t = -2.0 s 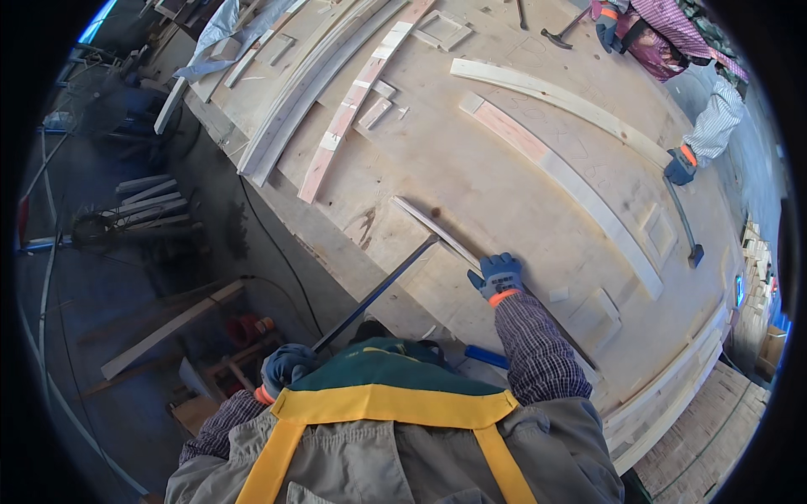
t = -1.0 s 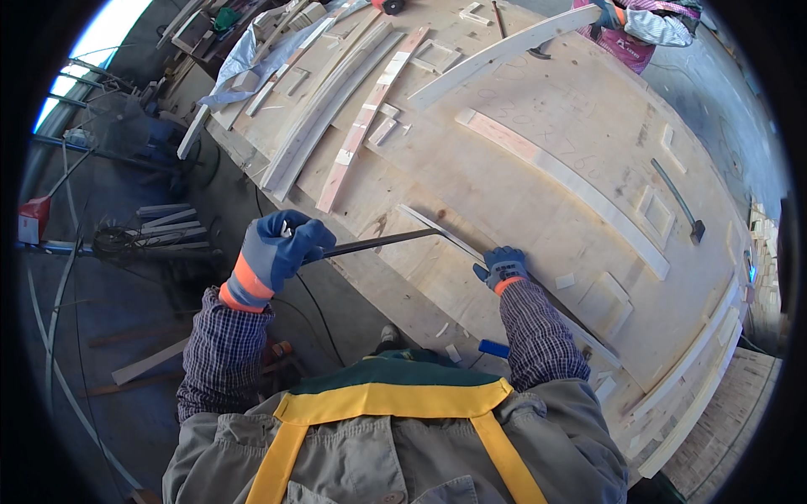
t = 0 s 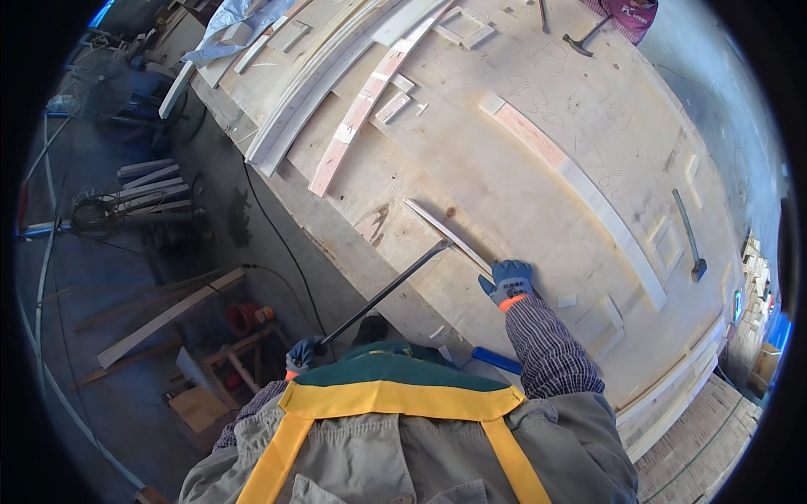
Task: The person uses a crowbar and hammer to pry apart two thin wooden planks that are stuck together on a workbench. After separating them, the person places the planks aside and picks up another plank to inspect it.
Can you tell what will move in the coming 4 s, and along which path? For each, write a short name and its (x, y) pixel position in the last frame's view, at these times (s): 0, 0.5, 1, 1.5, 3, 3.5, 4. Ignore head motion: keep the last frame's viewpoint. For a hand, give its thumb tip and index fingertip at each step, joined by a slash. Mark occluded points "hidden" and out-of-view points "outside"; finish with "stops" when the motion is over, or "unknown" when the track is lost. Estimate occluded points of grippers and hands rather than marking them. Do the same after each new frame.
dark metal crowbar: (381, 295) (362, 304) (344, 310) (326, 286) (428, 298) (402, 274) (370, 280)
pair of thin wooden planks stuck together: (484, 265) (488, 299) (511, 315) (521, 313) (532, 322) (523, 366) (502, 337)
left hand: (310, 340)/(319, 340) (298, 342)/(306, 329) (221, 323)/(239, 317) (245, 298)/(258, 293) (400, 308)/(406, 275) (383, 265)/(408, 229) (346, 256)/(379, 244)
right hand: (482, 280)/(495, 268) (484, 273)/(497, 266) (481, 271)/(493, 264) (480, 272)/(491, 264) (479, 273)/(491, 261) (508, 361)/(522, 374) (461, 251)/(480, 234)

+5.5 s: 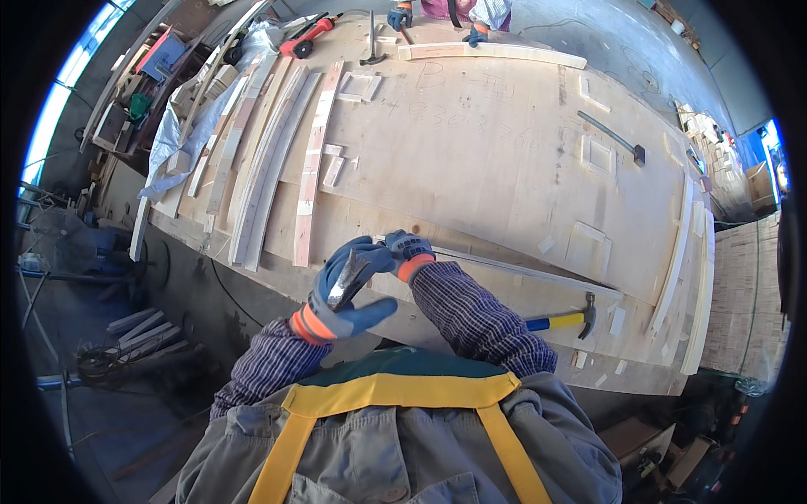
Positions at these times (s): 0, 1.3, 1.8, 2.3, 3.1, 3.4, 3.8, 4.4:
dark metal crowbar: (354, 275) (359, 243) (387, 219) (384, 223) (373, 227) (379, 214) (379, 218) (371, 234)
claw hammer with yellow and blue handle: (561, 320) (570, 353) (488, 385) (443, 291) (432, 322) (575, 142) (604, 124) (427, 314)
left hand: (390, 305)/(385, 255) (383, 238)/(402, 249) (400, 226)/(415, 233) (399, 220)/(412, 232) (392, 215)/(409, 231) (392, 216)/(408, 231) (393, 221)/(407, 233) (391, 223)/(405, 234)
right hand: (378, 252)/(388, 247) (546, 354)/(548, 359) (545, 297)/(569, 278) (553, 246)/(558, 220) (533, 249)/(531, 224) (563, 211)/(591, 186) (592, 204)/(615, 176) (543, 254)/(539, 231)

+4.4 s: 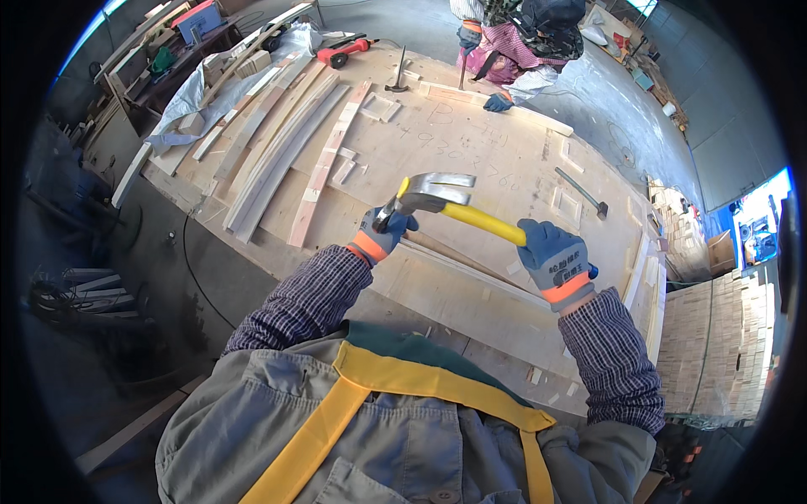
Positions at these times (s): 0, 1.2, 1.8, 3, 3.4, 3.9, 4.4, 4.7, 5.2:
dark metal crowbar: (383, 218) (375, 265) (370, 246) (389, 204) (381, 215) (373, 267) (378, 270) (389, 268) (441, 276)
claw hammer with yellow and blue handle: (479, 219) (483, 275) (510, 278) (475, 187) (439, 217) (482, 280) (486, 324) (493, 321) (493, 321)
left hand: (403, 211)/(411, 225) (372, 281)/(382, 286) (390, 237)/(401, 249) (403, 210)/(413, 221) (406, 214)/(409, 222) (388, 271)/(397, 270) (393, 273)/(401, 274) (399, 278)/(413, 274) (413, 289)/(413, 248)
right hand: (525, 243)/(524, 225) (494, 303)/(501, 293) (493, 305)/(499, 300) (482, 226)/(489, 218) (461, 253)/(468, 243) (474, 305)/(480, 297) (495, 335)/(505, 323) (463, 326)/(476, 310) (420, 290)/(419, 269)

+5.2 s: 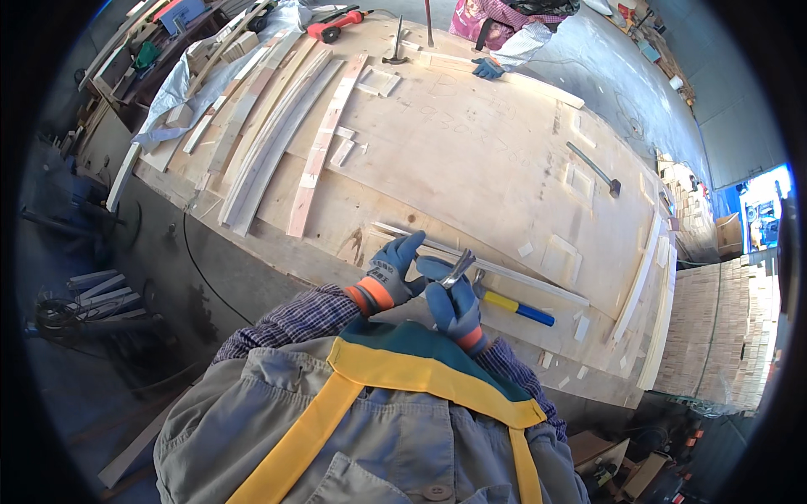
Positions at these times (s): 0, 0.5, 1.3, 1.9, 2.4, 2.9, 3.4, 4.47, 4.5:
dark metal crowbar: (451, 273) (450, 256) (522, 327) (549, 264) (585, 243) (506, 244) (518, 232) (679, 93) (679, 91)
pair of thin wooden planks stuck together: (485, 265) (485, 265) (483, 270) (453, 198) (427, 145) (356, 188) (340, 195) (486, 197) (486, 192)
left hand: (422, 280)/(420, 236) (357, 255)/(352, 249) (412, 240)/(421, 229) (344, 80)/(420, 69) unknown
right hand: (430, 289)/(428, 267) (544, 268)/(521, 297) (642, 404)/(616, 413) (660, 370)/(642, 388) (660, 346)/(652, 356) (613, 311)/(591, 296) (658, 302)/(648, 297) (703, 57)/(678, 34) (702, 52)/(677, 30)

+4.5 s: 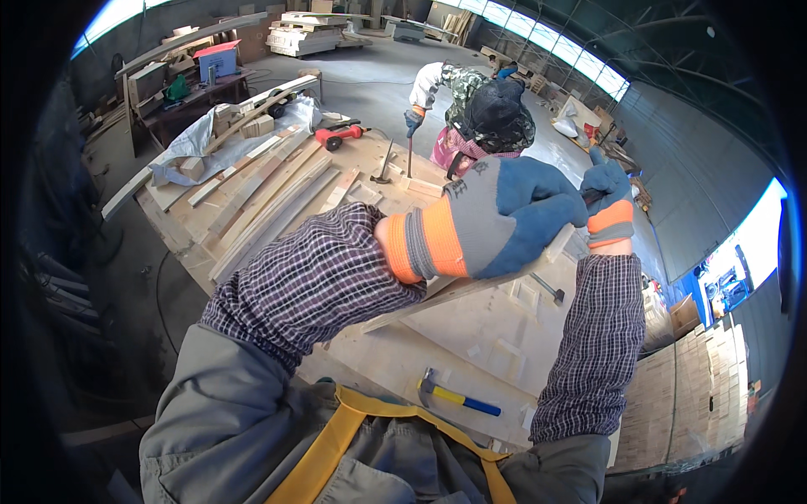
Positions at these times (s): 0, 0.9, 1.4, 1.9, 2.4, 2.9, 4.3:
dark metal crowbar: (590, 198) (542, 327) (596, 259) (605, 232) (611, 215) (649, 290) (507, 397)
pair of thin wooden planks stuck together: (441, 295) (413, 225) (426, 233) (421, 239) (432, 249) (492, 272) (405, 365)
left hand: (559, 214)/(573, 218) (485, 74)/(475, 92) (526, 93)/(514, 98) (536, 99)/(515, 113) (558, 118)/(539, 131) (473, 224)/(469, 196) (389, 368)/(389, 358)
right hand: (608, 161)/(593, 149) (607, 309)/(587, 304) (714, 289)/(675, 272) (740, 280)/(691, 245) (736, 232)/(675, 217) (749, 308)/(719, 279) (524, 403)/(510, 398)

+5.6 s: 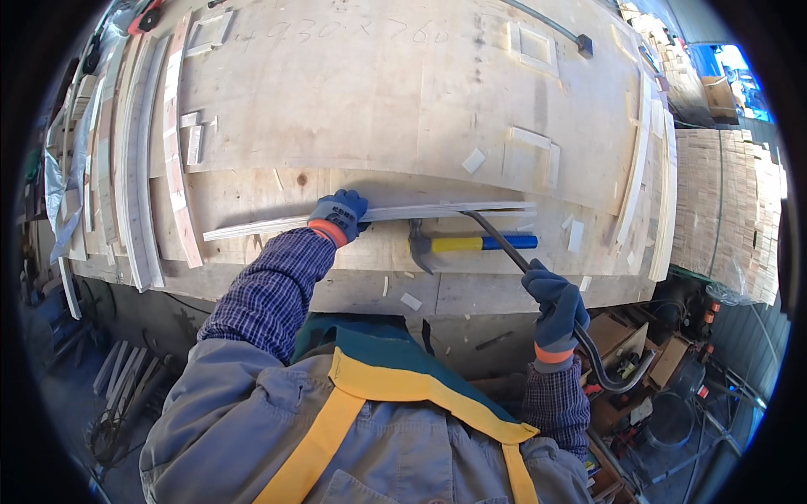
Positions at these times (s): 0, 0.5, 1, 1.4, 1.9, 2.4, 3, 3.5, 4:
dark metal crowbar: (530, 271) (536, 291) (513, 296) (515, 275) (485, 301) (458, 301) (511, 286) (515, 282) (520, 275)
left hand: (363, 222)/(360, 209) (365, 224)/(360, 209) (365, 228)/(362, 209) (365, 233)/(365, 219) (364, 238)/(360, 222) (361, 231)/(354, 214) (364, 227)/(361, 212) (365, 231)/(361, 215) (366, 239)/(362, 224)
right hand: (573, 288)/(540, 288) (531, 312)/(522, 293) (519, 316)/(515, 285) (526, 299)/(519, 265) (481, 345)/(479, 319) (446, 341)/(452, 316) (523, 326)/(518, 296) (529, 323)/(523, 293) (544, 312)/(532, 282)

